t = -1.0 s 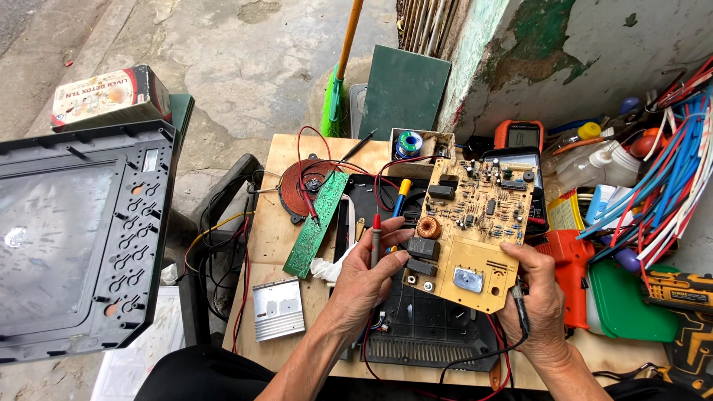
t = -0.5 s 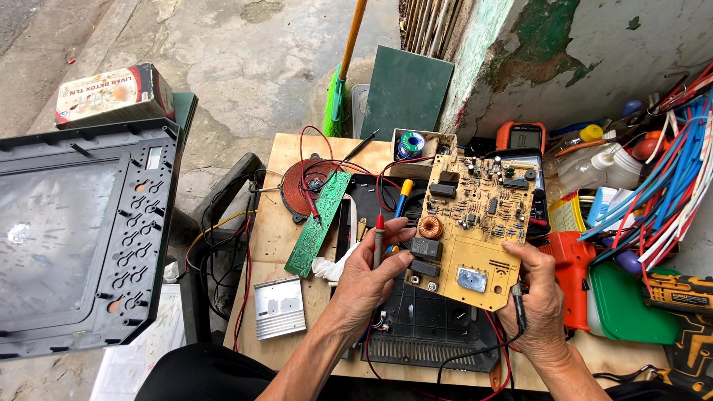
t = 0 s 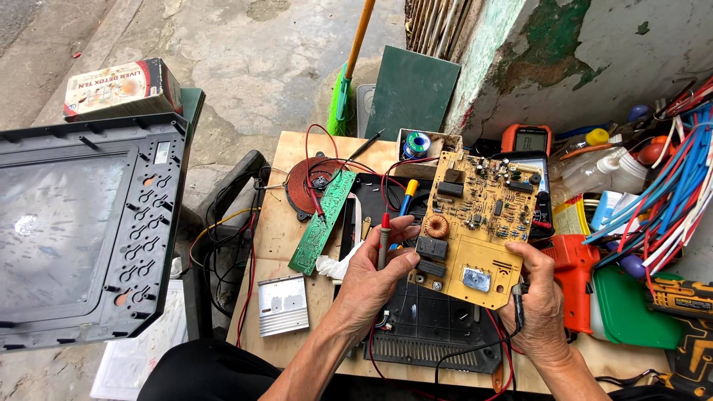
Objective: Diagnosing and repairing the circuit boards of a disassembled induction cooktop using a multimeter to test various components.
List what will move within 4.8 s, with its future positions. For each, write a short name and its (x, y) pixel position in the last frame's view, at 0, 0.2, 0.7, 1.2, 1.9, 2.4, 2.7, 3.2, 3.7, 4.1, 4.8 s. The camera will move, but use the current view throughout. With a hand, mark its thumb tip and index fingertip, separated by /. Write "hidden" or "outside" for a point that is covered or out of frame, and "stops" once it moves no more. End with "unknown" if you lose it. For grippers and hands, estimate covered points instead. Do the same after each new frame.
yellow circuit board: (477, 227) (475, 227) (474, 228) (471, 231) (467, 230) (455, 241) (447, 237) (455, 235) (451, 239) stops
black multimeter probe: (518, 306) (516, 305) (514, 305) (512, 306) (504, 303) (504, 296) (509, 278) (514, 262) (507, 264) (512, 260) (519, 258)
left hand: (415, 256)/(412, 220) (413, 256)/(410, 220) (410, 254)/(410, 221) (410, 257)/(410, 227) (406, 257)/(407, 224) (391, 251)/(404, 237) (411, 248)/(412, 237) (425, 260)/(420, 236) (422, 261)/(418, 239) (421, 257)/(415, 238) (402, 245)/(412, 238)
right hand: (483, 285)/(516, 247) (478, 286)/(514, 246) (479, 285)/(511, 245) (477, 283)/(506, 243) (479, 284)/(498, 243) (507, 295)/(483, 248) (497, 266)/(495, 226) (484, 231)/(482, 254) (470, 242)/(468, 241) (473, 239)/(472, 252) (476, 236)/(469, 225)

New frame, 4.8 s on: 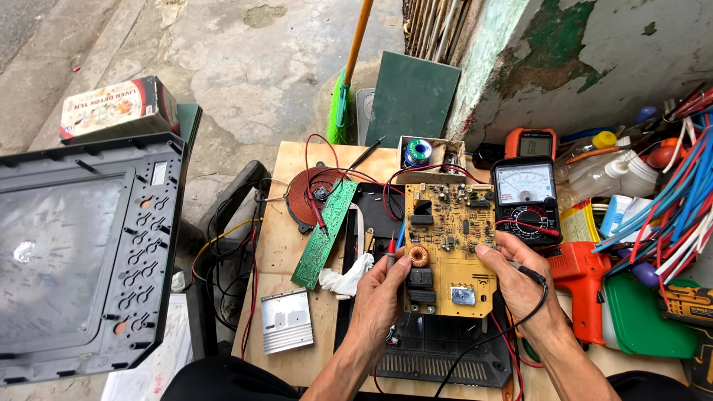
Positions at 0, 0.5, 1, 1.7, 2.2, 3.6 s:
left hand: (405, 259)/(415, 251) (406, 258)/(419, 253) (413, 261)/(421, 264) (411, 265)/(420, 267) (412, 266)/(419, 265) (417, 267)/(427, 253)
right hand: (481, 248)/(473, 236) (484, 252)/(478, 235) (481, 254)/(474, 240) (477, 260)/(469, 249) (476, 261)/(467, 250) (487, 258)/(489, 235)

